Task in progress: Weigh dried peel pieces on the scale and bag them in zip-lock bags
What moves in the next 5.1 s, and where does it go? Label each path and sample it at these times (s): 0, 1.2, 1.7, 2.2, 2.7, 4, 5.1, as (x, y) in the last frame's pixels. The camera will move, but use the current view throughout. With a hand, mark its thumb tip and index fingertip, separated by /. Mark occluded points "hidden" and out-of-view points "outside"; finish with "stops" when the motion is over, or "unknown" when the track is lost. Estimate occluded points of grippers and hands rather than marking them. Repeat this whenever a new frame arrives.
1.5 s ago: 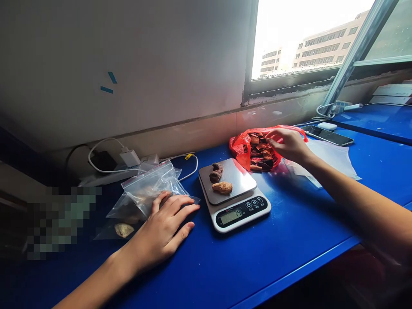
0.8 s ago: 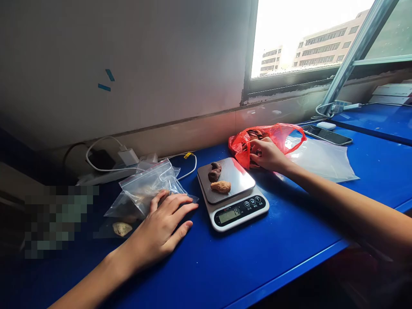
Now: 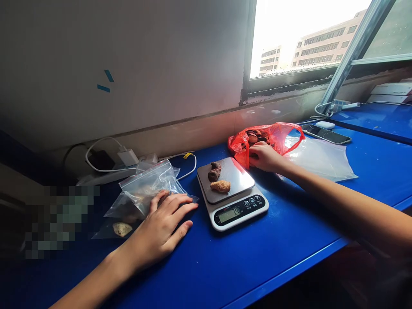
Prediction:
small dark brown peel piece: hidden (246, 161) (235, 176) (235, 176) (235, 176) hidden hidden
right hand: (250, 159)/(252, 164) (244, 159)/(242, 160) (258, 150)/(252, 153) (256, 155)/(262, 162) (253, 159)/(257, 168) (278, 137)/(271, 136) unknown

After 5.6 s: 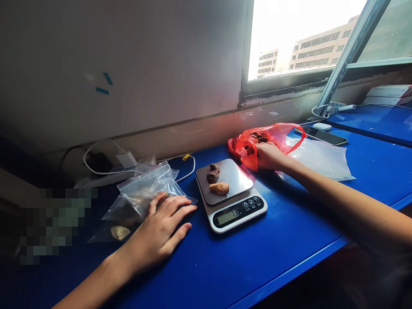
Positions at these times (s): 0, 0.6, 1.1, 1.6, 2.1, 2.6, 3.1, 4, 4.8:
triangular tan peel piece: hidden hidden (265, 137) (238, 162) (228, 174) (228, 174) (228, 174) (231, 175) (238, 163)
right hand: (250, 160)/(252, 159) (258, 150)/(252, 151) (266, 135)/(262, 135) (241, 165)/(235, 164) (237, 169)/(234, 171) (248, 155)/(247, 160) (246, 159)/(244, 163) (233, 179)/(229, 176) (237, 171)/(239, 169)

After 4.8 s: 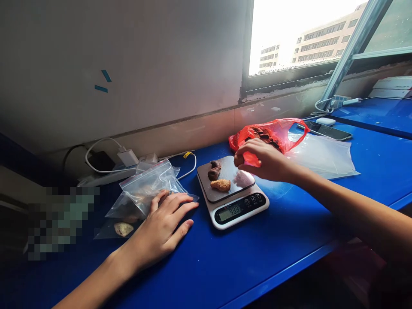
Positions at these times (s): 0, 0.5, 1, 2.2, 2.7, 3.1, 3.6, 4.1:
narrow curved brown peel strip: hidden hidden hidden hidden hidden (257, 138) (239, 166) (237, 173)
right hand: (239, 167)/(240, 165) (274, 137)/(265, 135) (272, 140)/(262, 138) (265, 142)/(261, 142) unknown

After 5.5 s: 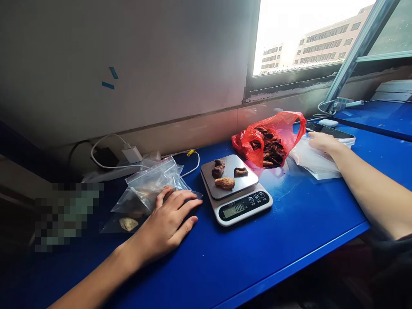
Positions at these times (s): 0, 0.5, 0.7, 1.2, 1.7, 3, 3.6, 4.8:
clear zip-lock bag with red seal: (316, 155) (314, 155) (313, 154) (313, 155) (313, 149) (233, 273) (239, 282) (201, 234)
left hand: (191, 216)/(202, 205) (192, 216)/(203, 205) (191, 216)/(202, 205) (191, 215)/(202, 205) (191, 216)/(202, 205) (207, 240)/(212, 247) (189, 279)/(199, 280) (189, 280)/(189, 227)

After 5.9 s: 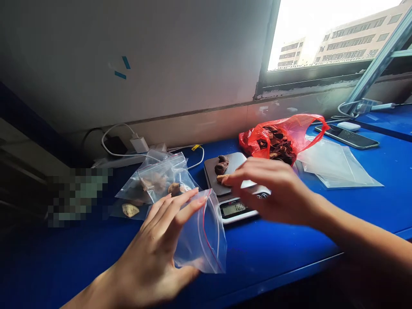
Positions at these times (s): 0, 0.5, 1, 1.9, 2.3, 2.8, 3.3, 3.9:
dark curled peel piece: (221, 165) (221, 165) (221, 165) (221, 165) (220, 175) (217, 196) (199, 218) (200, 215)
orange-tan oblong peel piece: (223, 179) (223, 179) (223, 179) hidden hidden hidden hidden (203, 240)
narrow curved brown peel strip: hidden (243, 169) hidden hidden hidden hidden hidden (192, 233)
clear zip-lock bag with red seal: (198, 233) (198, 234) (205, 242) (205, 241) (197, 233) (196, 227) (191, 218) (198, 223)
left hand: (192, 249)/(204, 202) (188, 246)/(202, 201) (201, 253)/(208, 204) (200, 255)/(208, 204) (188, 245)/(199, 198) (191, 238)/(194, 197) (189, 233)/(188, 193) (184, 216)/(169, 175)
right hand: (235, 192)/(226, 190) (243, 171)/(247, 173) (218, 240)/(220, 218) (217, 215)/(219, 203) (217, 194)/(206, 184) (241, 214)/(225, 220) (226, 244)/(207, 228) (230, 206)/(240, 219)

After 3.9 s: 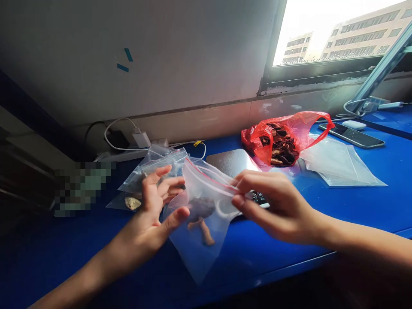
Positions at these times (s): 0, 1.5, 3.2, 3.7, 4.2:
dark curled peel piece: (202, 208) (215, 260) (162, 170) (173, 159) (173, 159)
orange-tan oblong peel piece: (205, 232) (229, 297) hidden hidden hidden
clear zip-lock bag with red seal: (200, 216) (212, 270) (149, 160) (159, 156) (159, 156)
left hand: (185, 209)/(171, 169) (197, 224)/(205, 234) (113, 157)/(106, 144) (190, 229)/(207, 207) (185, 236)/(207, 227)
right hand: (232, 200)/(241, 213) (216, 228)/(211, 222) unknown

